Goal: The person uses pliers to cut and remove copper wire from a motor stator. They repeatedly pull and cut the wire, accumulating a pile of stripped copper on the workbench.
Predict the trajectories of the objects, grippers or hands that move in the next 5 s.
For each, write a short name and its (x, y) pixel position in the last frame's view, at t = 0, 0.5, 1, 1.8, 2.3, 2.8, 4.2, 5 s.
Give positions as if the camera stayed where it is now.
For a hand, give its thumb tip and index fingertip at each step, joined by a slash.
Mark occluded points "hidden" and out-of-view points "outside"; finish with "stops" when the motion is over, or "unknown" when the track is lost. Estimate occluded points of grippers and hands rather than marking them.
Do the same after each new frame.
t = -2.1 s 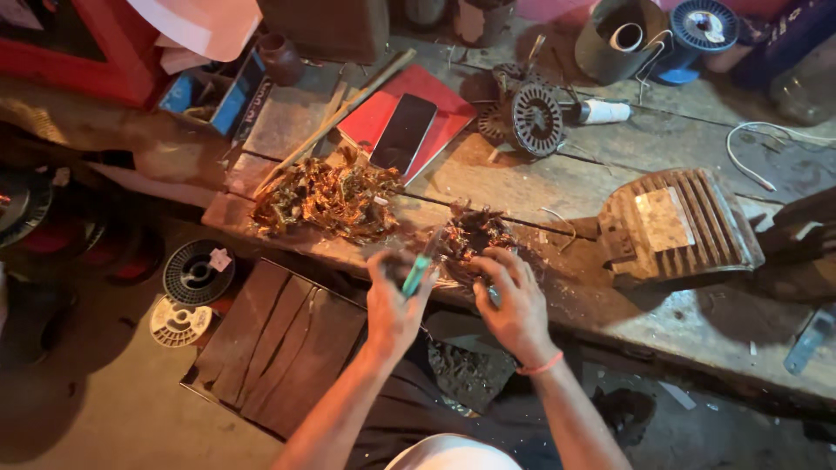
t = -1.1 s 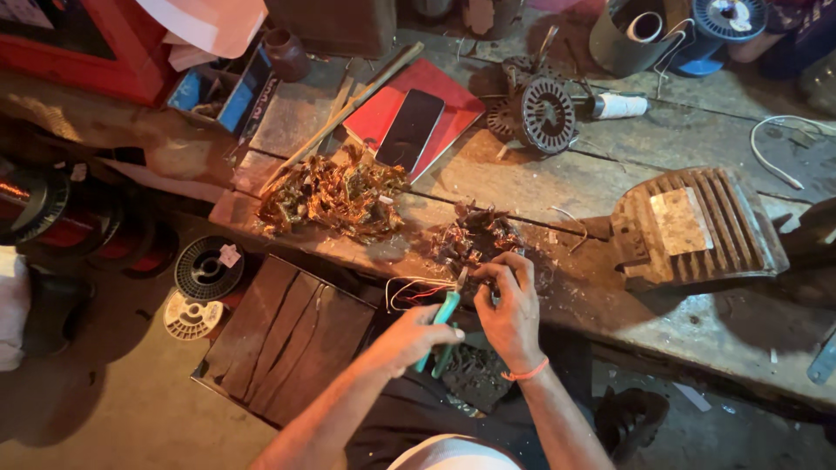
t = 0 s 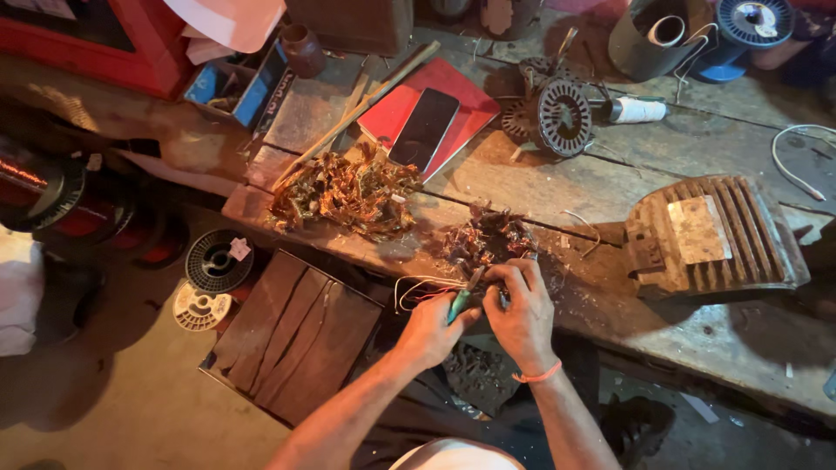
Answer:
teal-handled cutting pliers: (460, 303) (457, 305) (459, 313) (459, 309) (464, 305) (464, 310) (446, 318) (454, 305)
left hand: (478, 313)/(465, 308) (468, 320)/(464, 314) (468, 320)/(473, 340) (464, 333)/(469, 328) (474, 316)/(467, 310) (479, 322)/(479, 322) (456, 334)/(462, 332) (466, 323)/(449, 318)

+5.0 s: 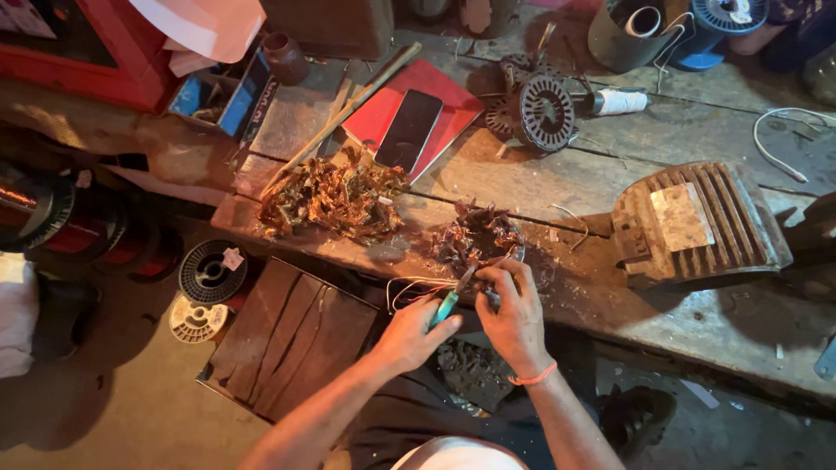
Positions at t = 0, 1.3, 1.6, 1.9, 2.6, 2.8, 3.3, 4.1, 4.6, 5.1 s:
teal-handled cutting pliers: (447, 305) (448, 304) (441, 316) (437, 314) (452, 337) (452, 335) (463, 339) (473, 331) (465, 327) (463, 324)
motor stator with copper windings: (485, 243) (485, 247) (491, 247) (482, 245) (490, 242) (490, 240) (493, 241) (499, 248) (509, 248) (508, 248)
left hand: (458, 323)/(442, 319) (430, 297)/(461, 306) (439, 321)/(458, 321) (444, 315)/(456, 308) (465, 359)/(473, 337) (469, 357)/(476, 335) (476, 357)/(483, 343) (485, 348)/(491, 329) (481, 329)/(485, 330) (478, 340)/(462, 347)
right hand: (482, 293)/(483, 274) (484, 308)/(491, 276) (486, 294)/(484, 281) (476, 304)/(470, 271) (471, 281)/(480, 247) (496, 278)/(505, 247) (506, 247)/(512, 223) (507, 295)/(508, 269) (506, 303)/(506, 278) (503, 301)/(507, 279)

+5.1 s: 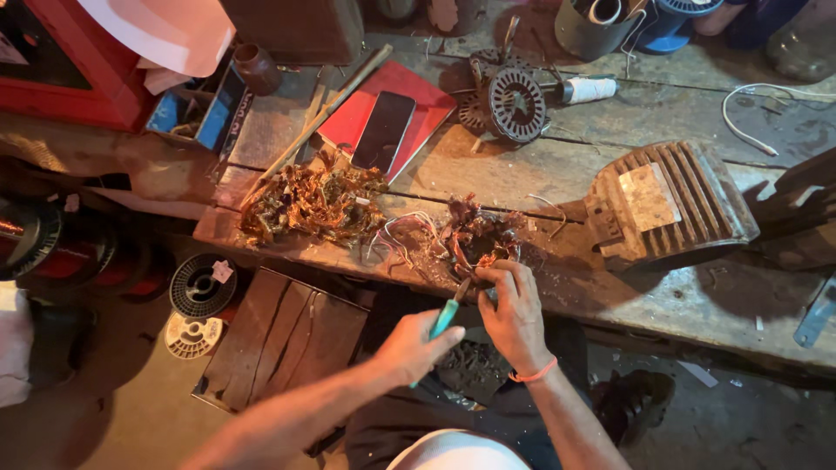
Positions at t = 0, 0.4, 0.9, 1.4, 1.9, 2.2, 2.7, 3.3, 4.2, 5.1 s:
teal-handled cutting pliers: (445, 319) (445, 314) (455, 314) (406, 300) (446, 320) (441, 317) (445, 310) (451, 313) (443, 322) (429, 316)
left hand: (461, 334)/(446, 342) (456, 327)/(451, 319) (468, 329)/(471, 321) (421, 309)/(405, 301) (458, 330)/(459, 335) (457, 322)/(446, 335) (461, 320)/(445, 325) (462, 330)/(460, 328) (455, 336)/(457, 337) (453, 303)/(444, 322)
right hand: (481, 293)/(483, 271) (480, 290)/(481, 268) (484, 292)/(484, 270) (477, 287)/(473, 267) (482, 290)/(478, 268) (482, 295)/(481, 270) (480, 293)/(481, 268) (480, 293)/(481, 274) (470, 277)/(484, 268) (479, 276)/(481, 266)

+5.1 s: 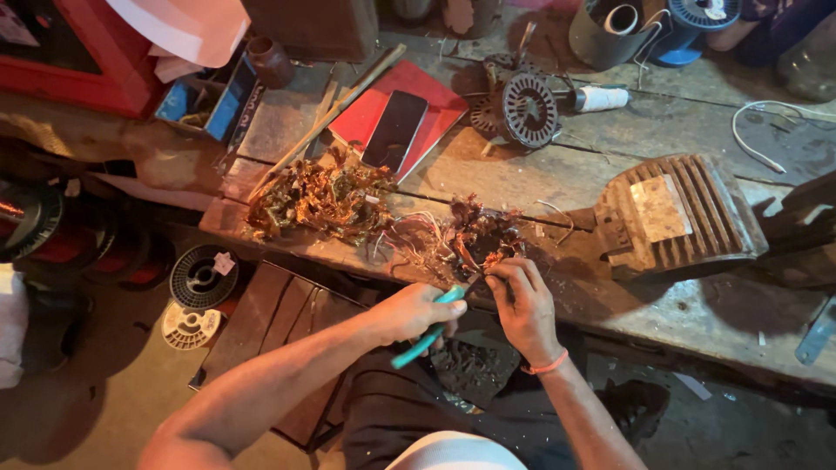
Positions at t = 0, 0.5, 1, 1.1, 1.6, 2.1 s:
teal-handled cutting pliers: (438, 317) (452, 312) (458, 312) (458, 308) (434, 314) (456, 327)
left hand: (461, 305)/(452, 324) (462, 322)/(447, 319) (473, 324)/(472, 322) (475, 322)/(476, 319) (447, 327)/(427, 318) (470, 336)/(472, 334)

